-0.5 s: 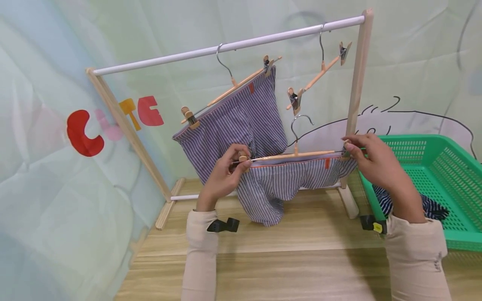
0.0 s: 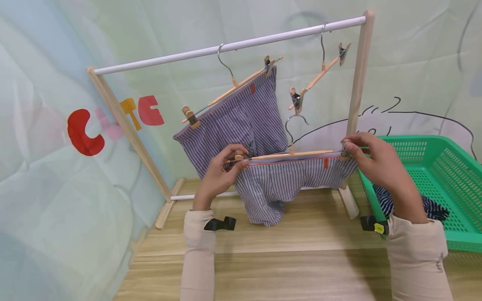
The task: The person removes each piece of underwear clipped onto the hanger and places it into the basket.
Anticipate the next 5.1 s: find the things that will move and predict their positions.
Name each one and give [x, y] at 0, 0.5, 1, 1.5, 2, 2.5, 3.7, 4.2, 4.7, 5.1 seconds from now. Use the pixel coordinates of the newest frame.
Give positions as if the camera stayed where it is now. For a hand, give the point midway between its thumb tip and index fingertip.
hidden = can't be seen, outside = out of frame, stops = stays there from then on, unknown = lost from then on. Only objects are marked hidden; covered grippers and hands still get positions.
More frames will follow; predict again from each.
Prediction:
light gray striped underwear: [286, 180] [286, 180] [287, 180] [288, 181] [288, 181] [289, 182] [282, 209] stops

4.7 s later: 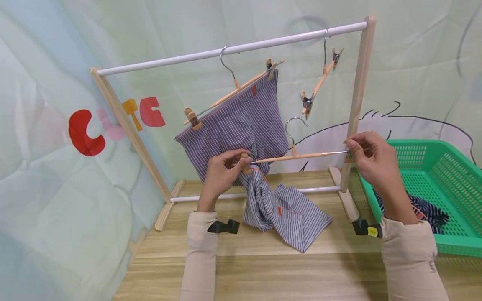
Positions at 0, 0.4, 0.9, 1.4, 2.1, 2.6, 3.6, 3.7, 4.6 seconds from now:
wooden clip hanger: [294, 156] [295, 156] [295, 156] [295, 155] [297, 155] [295, 155] [290, 151] [288, 151] [274, 134]
left hand: [240, 157] [242, 157] [243, 156] [243, 156] [242, 155] [242, 156] [236, 153] [234, 152] [223, 146]

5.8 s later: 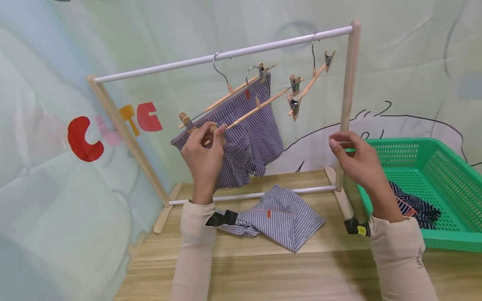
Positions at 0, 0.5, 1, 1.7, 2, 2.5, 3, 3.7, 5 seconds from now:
wooden clip hanger: [258, 107] [264, 90] [266, 79] [272, 81] [272, 85] stops
left hand: [214, 128] [220, 113] [225, 101] [234, 97] [235, 99] [229, 94] [224, 102] [226, 135] [227, 151]
right hand: [319, 141] [321, 140] [322, 139] [324, 140] [325, 139] [321, 142] [318, 142] [313, 145] [293, 157]

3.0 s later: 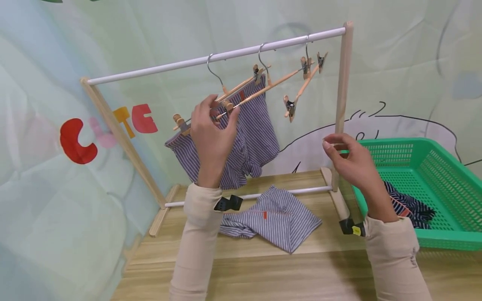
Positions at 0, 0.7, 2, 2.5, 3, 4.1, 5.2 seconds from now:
light gray striped underwear: [275, 219] [275, 219] [275, 219] [275, 219] [275, 219] [264, 221] [265, 223]
left hand: [219, 103] [221, 136] [223, 152] stops
right hand: [313, 143] [308, 145] [289, 158] [272, 171] [257, 193] [253, 213] [258, 219]

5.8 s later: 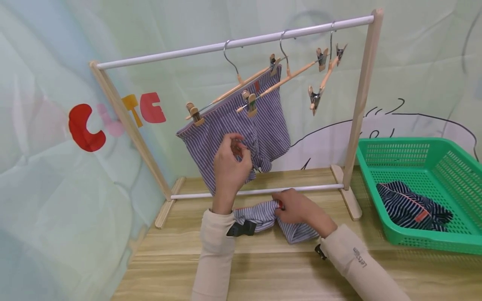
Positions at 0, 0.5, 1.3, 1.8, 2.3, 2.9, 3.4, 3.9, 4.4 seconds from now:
light gray striped underwear: [277, 217] [281, 205] [291, 191] [299, 187] [305, 184] [313, 180] [317, 178] [326, 174] [335, 171]
right hand: [269, 206] [277, 191] [287, 177] [296, 171] [302, 167] [311, 163] [315, 161] [324, 157] [335, 154]

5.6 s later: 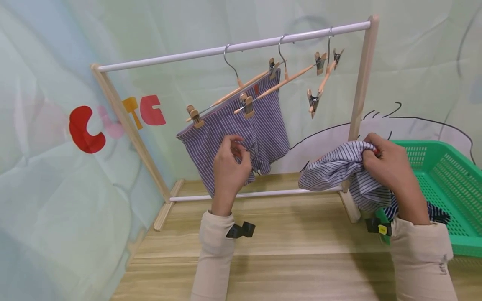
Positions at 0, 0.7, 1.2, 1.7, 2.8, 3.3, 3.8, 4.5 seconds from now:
light gray striped underwear: [353, 169] [366, 166] [377, 165] [390, 164] hidden hidden hidden [404, 178]
right hand: [355, 151] [372, 146] [388, 144] [405, 145] unknown

